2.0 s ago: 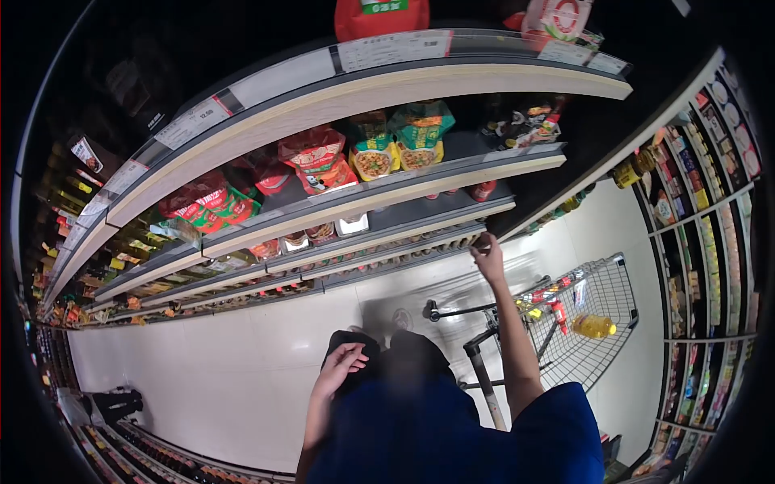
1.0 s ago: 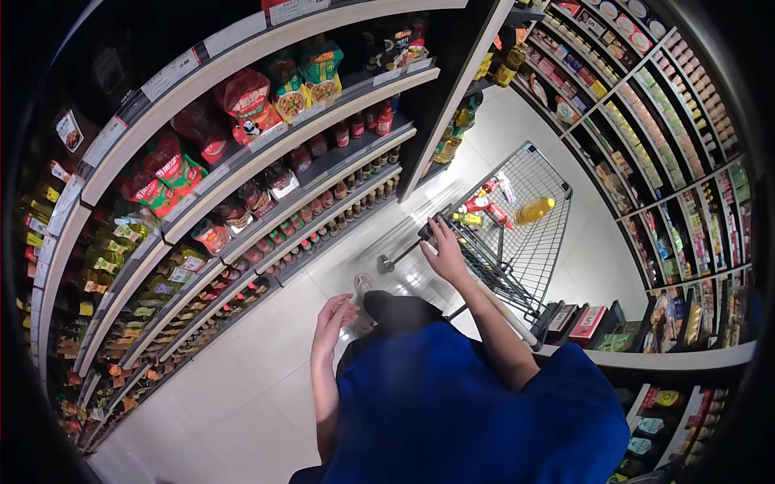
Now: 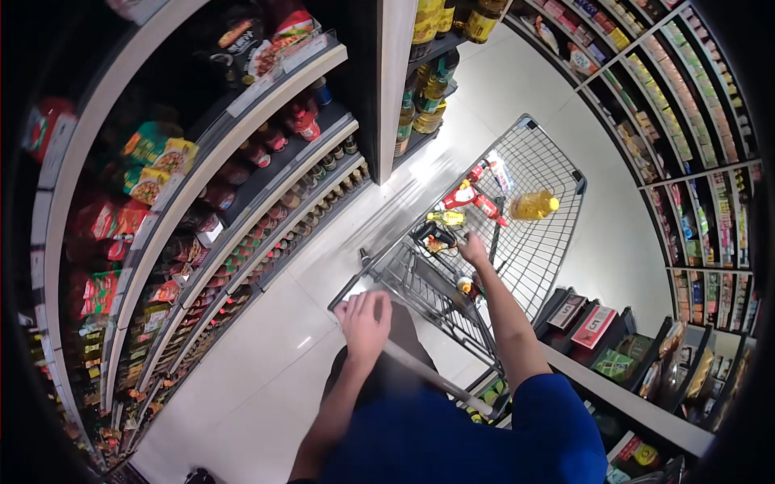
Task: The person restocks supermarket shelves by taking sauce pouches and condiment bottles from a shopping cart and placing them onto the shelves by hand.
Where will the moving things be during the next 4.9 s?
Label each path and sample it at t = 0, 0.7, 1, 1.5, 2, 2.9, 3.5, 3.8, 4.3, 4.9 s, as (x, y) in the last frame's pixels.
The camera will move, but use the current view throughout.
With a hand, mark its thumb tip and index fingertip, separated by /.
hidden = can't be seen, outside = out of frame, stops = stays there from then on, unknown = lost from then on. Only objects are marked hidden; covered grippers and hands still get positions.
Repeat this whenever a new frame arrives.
small yellow oil bottle: (449, 218) (442, 216) (451, 220) (467, 257) (243, 428) (164, 418) (104, 377) (95, 367) (88, 374) (92, 398)
left hand: (386, 299)/(382, 300) (382, 297)/(379, 298) (386, 297)/(382, 298) (352, 375)/(353, 367) (261, 465)/(256, 451) (189, 429)/(174, 418) (126, 397)/(128, 385) (113, 389)/(113, 372) (102, 394)/(104, 380) (105, 397)/(110, 418)
right hand: (457, 244)/(465, 236) (452, 225)/(452, 213) (455, 228)/(459, 214) (456, 270)/(471, 254) (247, 436)/(250, 422) (174, 435)/(161, 420) (108, 383)/(99, 365) (100, 373)/(93, 357) (90, 374)/(83, 359) (93, 412)/(82, 386)

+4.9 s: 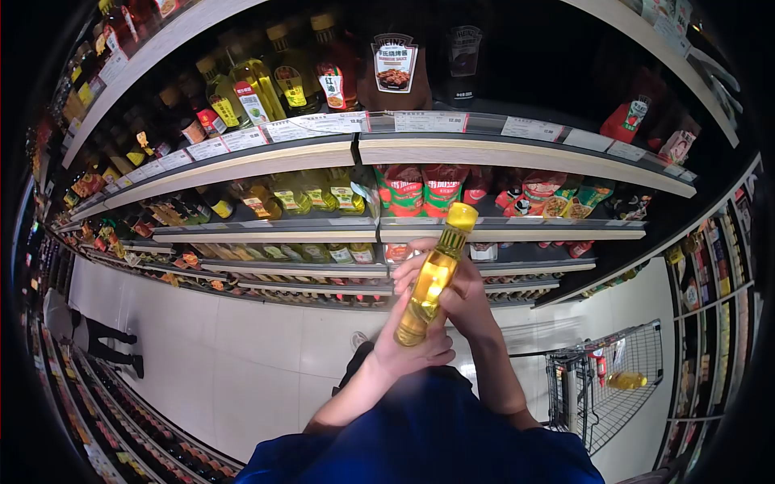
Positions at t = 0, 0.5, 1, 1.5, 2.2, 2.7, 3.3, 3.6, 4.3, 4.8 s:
small yellow oil bottle: (435, 276) (415, 247) (330, 204) (250, 144) (200, 108) (210, 107) stops
left hand: (398, 286)/(427, 319) (402, 282)/(410, 273) (326, 248)/(330, 234) (271, 221)/(277, 202) (266, 239)/(277, 229) (258, 243)/(273, 231) (280, 259)/(295, 249) (296, 252)/(307, 249) (402, 357)/(422, 334) (484, 468)/(489, 468)
right hand: (426, 291)/(416, 244) (429, 241)/(403, 228) (322, 216)/(335, 186) (240, 165)/(258, 130) (193, 128)/(204, 95) (202, 122)/(218, 92) (201, 122)/(200, 92) (215, 137)/(204, 121) (369, 315)/(375, 299) (499, 446)/(505, 434)

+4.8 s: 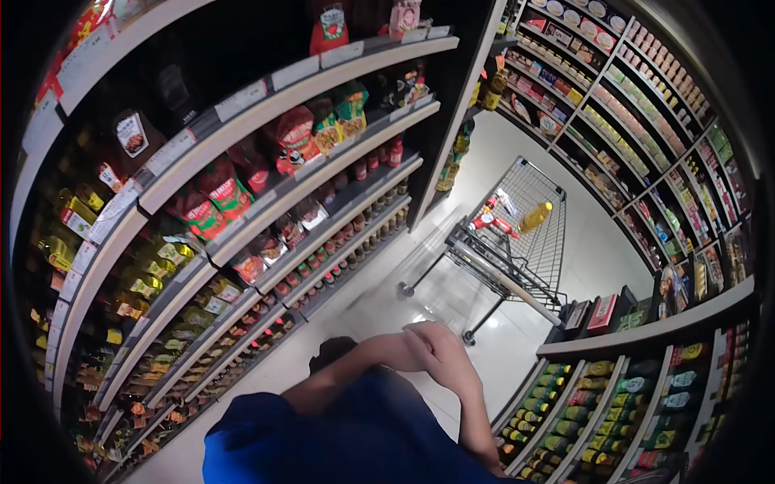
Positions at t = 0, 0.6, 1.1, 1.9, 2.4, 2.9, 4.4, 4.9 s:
salad dressing bottle with orange nozzle: hidden (510, 270) (510, 270) (496, 284) (502, 272) (511, 234) (492, 201) (507, 190)
left hand: (429, 367)/(438, 364) (497, 259)/(495, 249) (491, 231)/(490, 226) (477, 223)/(476, 219) (480, 220)/(476, 217) (486, 221)/(481, 220) (514, 215)/(500, 213) (496, 187)/(524, 201)
right hand: (411, 340)/(410, 327) (526, 282)/(526, 273) (554, 246)/(553, 239) (493, 285)/(497, 285) (503, 275)/(508, 273) (515, 235)/(519, 235) (524, 227)/(524, 232) (513, 173)/(497, 174)

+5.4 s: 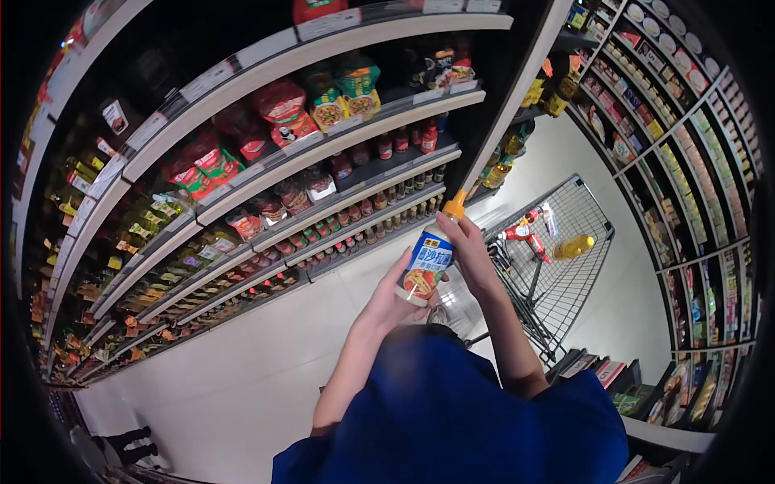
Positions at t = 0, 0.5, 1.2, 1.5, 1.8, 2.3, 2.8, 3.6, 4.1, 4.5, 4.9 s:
salad dressing bottle with orange nozzle: (431, 254) (342, 270) (454, 154) (463, 132) (456, 138) (448, 128) stops
left hand: (402, 246)/(439, 262) (306, 270)/(347, 289) (359, 232)/(365, 236) (365, 223)/(368, 227) (374, 233)/(372, 235) (364, 269)/(359, 264) (390, 344)/(386, 333) (505, 254)/(499, 237) (500, 251)/(494, 239) stops
right hand: (439, 219)/(435, 223) (338, 240)/(336, 257) (446, 146)/(459, 148) (451, 127)/(465, 122) (446, 133)/(456, 127) (459, 173)/(462, 171) (503, 272)/(508, 270) (538, 307)/(538, 309) (521, 310)/(522, 318) (521, 308)/(524, 321) (515, 306)/(516, 312)

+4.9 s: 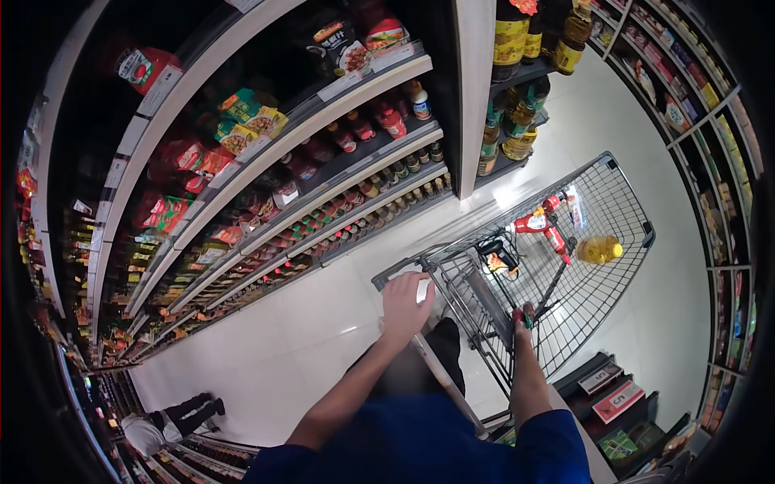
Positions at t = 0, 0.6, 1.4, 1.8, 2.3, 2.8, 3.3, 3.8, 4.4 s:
red ketchup bottle with white cap: (517, 318) (519, 321) (427, 340) (346, 342) (254, 339) (249, 319) (284, 260) (301, 185) (301, 177)
left hand: (432, 286)/(426, 278) (429, 287)/(424, 285) (416, 378)/(417, 326) (326, 391)/(343, 361) (234, 340)/(236, 382) (226, 317)/(253, 336) (258, 265)/(280, 266) (298, 275)/(308, 273) (297, 271)/(306, 269)
right hand: (515, 318)/(520, 322) (521, 321)/(525, 334) (437, 361)/(468, 375) (308, 338)/(332, 312) (226, 335)/(234, 308) (208, 312)/(225, 297) (254, 259)/(272, 246) (290, 195)/(295, 176) (289, 184)/(298, 163)

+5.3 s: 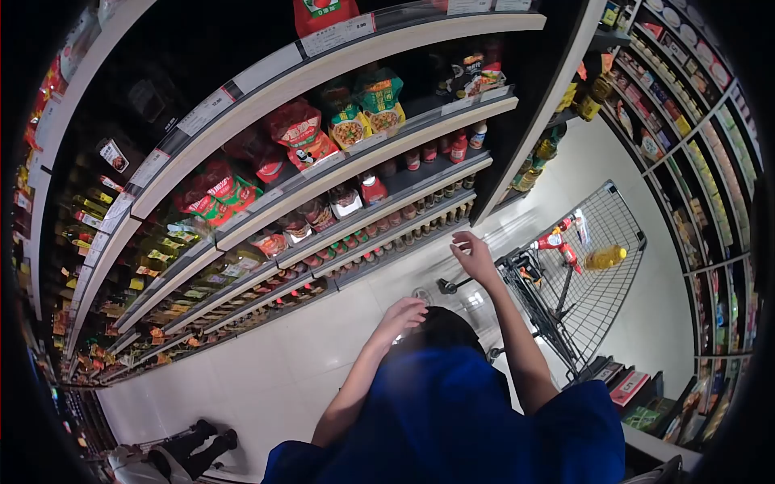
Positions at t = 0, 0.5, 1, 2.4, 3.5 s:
dark sauce bottle with green neck: (563, 322) (563, 322) (563, 322) (553, 315) (570, 284)
left hand: (420, 306)/(424, 304) (427, 349)/(432, 347) (480, 308)/(479, 303) (524, 269)/(519, 275) (527, 264)/(523, 270)
right hand: (453, 247)/(456, 236) (529, 310)/(531, 303) (528, 328)/(522, 326) (555, 312)/(559, 312) (577, 289)/(579, 290)

